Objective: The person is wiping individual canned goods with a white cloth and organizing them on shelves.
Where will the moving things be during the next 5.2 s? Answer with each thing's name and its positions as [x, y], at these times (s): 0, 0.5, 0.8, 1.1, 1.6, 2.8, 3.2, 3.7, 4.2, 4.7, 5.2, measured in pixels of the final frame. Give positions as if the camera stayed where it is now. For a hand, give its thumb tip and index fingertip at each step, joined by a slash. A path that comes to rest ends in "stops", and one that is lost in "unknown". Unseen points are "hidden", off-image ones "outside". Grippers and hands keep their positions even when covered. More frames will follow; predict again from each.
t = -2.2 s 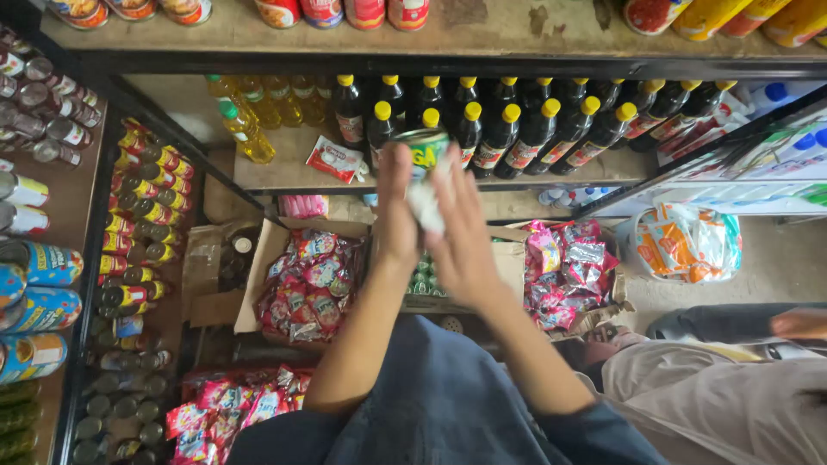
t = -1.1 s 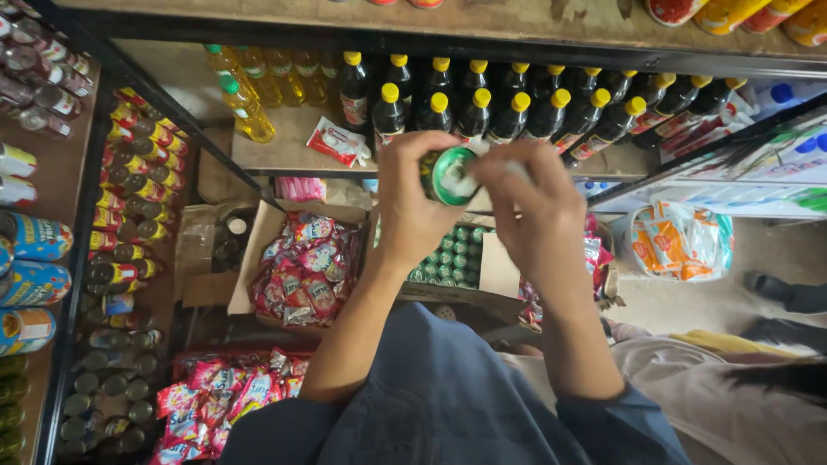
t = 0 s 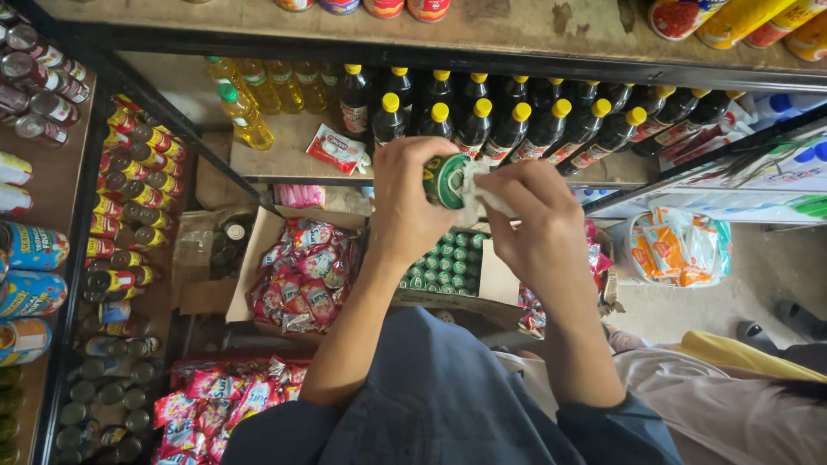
green Mega sardine can: [447, 181] [444, 175] [454, 190] [442, 180] [444, 154] [440, 154] [436, 151] [434, 154] stops
white cloth: [479, 191] [473, 184] [480, 175] [468, 180] [450, 184] [459, 152] [462, 157] [463, 163] [448, 167] [462, 164] [446, 174]
left hand: [464, 187]/[449, 150] [462, 190]/[452, 143] [472, 203]/[459, 156] [470, 190]/[447, 149] [460, 175]/[452, 130] [461, 161]/[446, 124] [453, 163]/[442, 121] [446, 171]/[438, 125] [453, 174]/[442, 133] [460, 170]/[437, 122] [455, 173]/[430, 126]
right hand: [486, 186]/[474, 183] [471, 185]/[463, 172] [483, 175]/[474, 170] [492, 191]/[472, 196] [480, 182]/[455, 179] [490, 183]/[458, 151] [494, 179]/[463, 144] [496, 181]/[468, 150] [476, 182]/[444, 162] [494, 176]/[456, 152] [477, 185]/[441, 163]

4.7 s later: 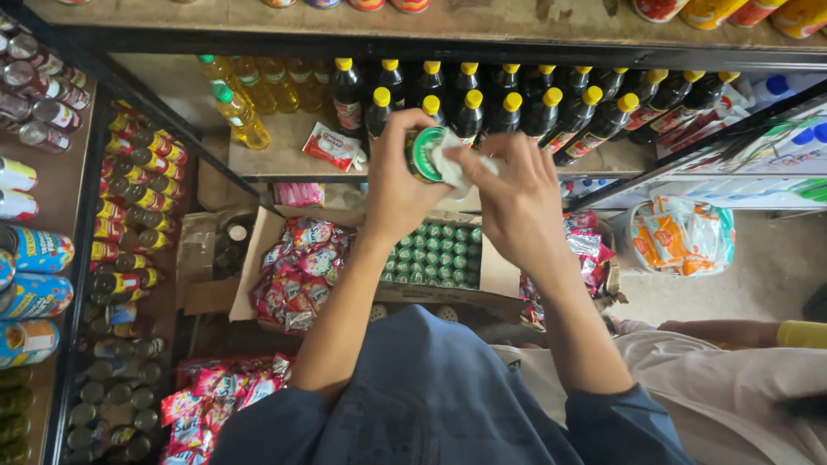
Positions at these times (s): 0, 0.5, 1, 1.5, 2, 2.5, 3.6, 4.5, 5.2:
green Mega sardine can: [428, 154] [423, 156] [426, 158] [434, 161] [441, 169] [445, 180] [434, 171] [423, 176] [431, 179]
white cloth: [456, 164] [441, 175] [446, 178] [454, 180] [471, 194] [476, 175] [456, 205] [449, 161] [449, 182]
left hand: [455, 170]/[430, 124] [451, 174]/[424, 128] [448, 163]/[429, 128] [458, 176]/[437, 135] [465, 181]/[442, 144] [464, 202]/[453, 153] [464, 184]/[437, 142] [393, 154]/[427, 166] [405, 156]/[434, 169]
right hand: [489, 176]/[450, 153] [472, 184]/[436, 164] [474, 183]/[438, 164] [481, 187]/[444, 164] [499, 195]/[465, 185] [502, 184]/[468, 167] [481, 207]/[451, 188] [467, 186]/[458, 154] [465, 181]/[441, 183]

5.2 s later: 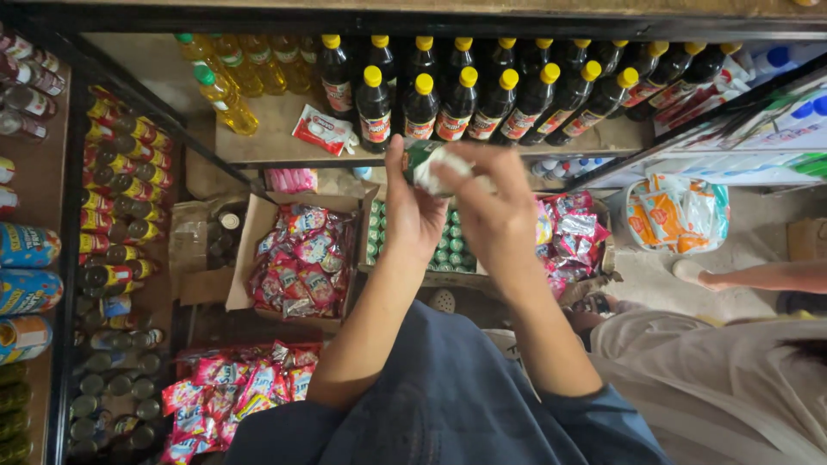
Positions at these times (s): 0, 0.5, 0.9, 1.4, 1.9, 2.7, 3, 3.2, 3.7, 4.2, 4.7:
green Mega sardine can: [424, 161] [422, 155] [427, 159] [426, 155] [439, 155] [425, 152] [432, 149] [429, 148] [454, 141] [452, 161] [446, 154]
white cloth: [441, 169] [422, 194] [433, 165] [431, 177] [423, 169] [411, 184] [413, 173] [428, 170] [429, 172] [450, 165] [438, 186]
left hand: [395, 137]/[427, 150] [384, 136]/[420, 135] [395, 133]/[429, 140] [389, 125]/[424, 134] [406, 131]/[437, 143] [395, 124]/[421, 135] [411, 130]/[436, 146] [401, 118]/[435, 138] [426, 119]/[453, 137] [436, 132]/[460, 141] [416, 126]/[447, 145]
right hand: [457, 169]/[432, 171] [447, 190]/[432, 195] [454, 158]/[444, 161] [448, 168]/[447, 177] [453, 162]/[438, 169] [427, 180]/[416, 186] [435, 164]/[419, 175] [456, 159]/[445, 167] [449, 168]/[439, 178] [476, 148]/[457, 157] [459, 175]/[445, 184]

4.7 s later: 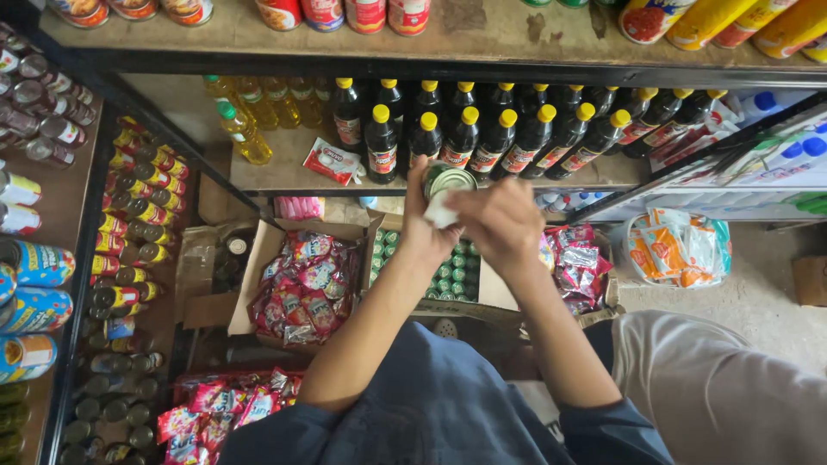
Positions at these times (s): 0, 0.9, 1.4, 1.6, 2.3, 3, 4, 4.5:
green Mega sardine can: [448, 186] [502, 49] outside outside hidden hidden hidden hidden
white cloth: [442, 209] outside outside outside [530, 4] hidden hidden hidden
left hand: [422, 160]/[450, 178] [514, 51]/[459, 0] outside outside [555, 22]/outside [393, 267]/[387, 258] [373, 327]/[375, 309] [367, 314]/[350, 287]
right hand: [462, 200]/[449, 207] outside outside outside [544, 7]/[549, 7] [491, 179]/[502, 169] [486, 361]/[476, 351] [528, 267]/[530, 254]

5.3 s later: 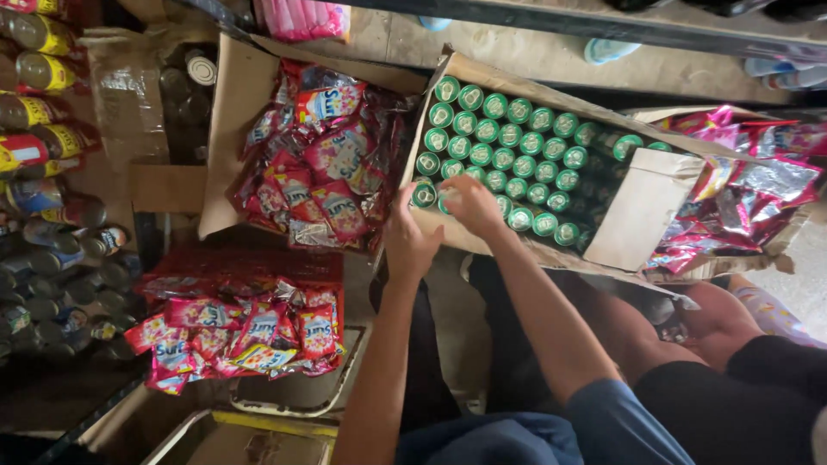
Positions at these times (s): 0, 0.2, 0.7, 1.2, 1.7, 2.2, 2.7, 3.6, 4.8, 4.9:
white cloth: hidden hidden [460, 202] [713, 367] outside hidden hidden hidden hidden hidden
green Mega sardine can: [424, 195] [431, 197] [446, 198] [623, 330] outside hidden hidden hidden hidden hidden
left hand: [443, 230]/[410, 183] [444, 228]/[418, 182] [451, 227]/[428, 178] [600, 272]/[590, 209] outside unknown
right hand: [445, 204]/[440, 187] [433, 216]/[430, 179] [444, 220]/[446, 177] [703, 385]/[710, 305] unknown

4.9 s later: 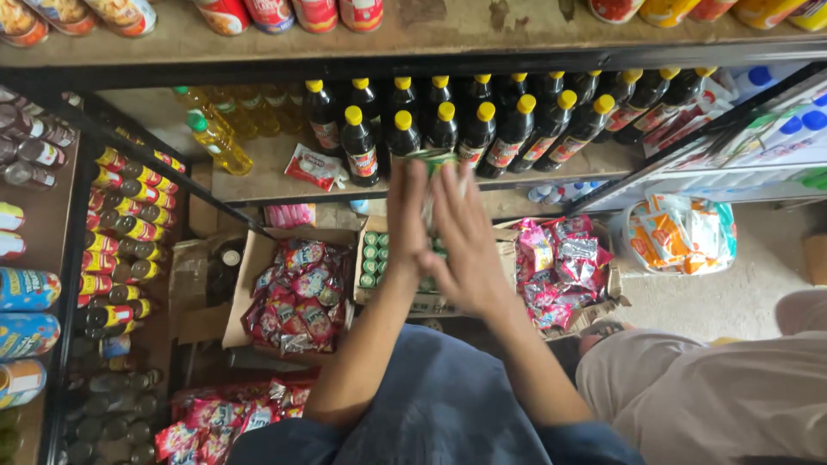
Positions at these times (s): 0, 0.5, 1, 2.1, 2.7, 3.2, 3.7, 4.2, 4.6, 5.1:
white cloth: [430, 213] [440, 188] [439, 198] [439, 189] [432, 215] [433, 218] [437, 212] [428, 214] [433, 209] [443, 216]
green Mega sardine can: [432, 176] [437, 193] [437, 196] [434, 192] [429, 176] [430, 175] [434, 177] [431, 175] [432, 171] [442, 170]
left hand: [427, 179]/[424, 157] [425, 185]/[448, 166] [431, 179]/[443, 164] [428, 174]/[451, 159] [426, 160]/[435, 149] [424, 160]/[433, 151] [434, 159]/[423, 137] [410, 173]/[420, 166] [409, 165]/[425, 148] [441, 163]/[439, 140]
right hand: [416, 264]/[431, 186] [428, 244]/[441, 167] [427, 247]/[441, 174] [423, 246]/[442, 171] [420, 267]/[436, 195] [423, 266]/[441, 194] [423, 267]/[444, 194] [412, 267]/[430, 194] [419, 251]/[443, 174] [433, 256]/[457, 175]

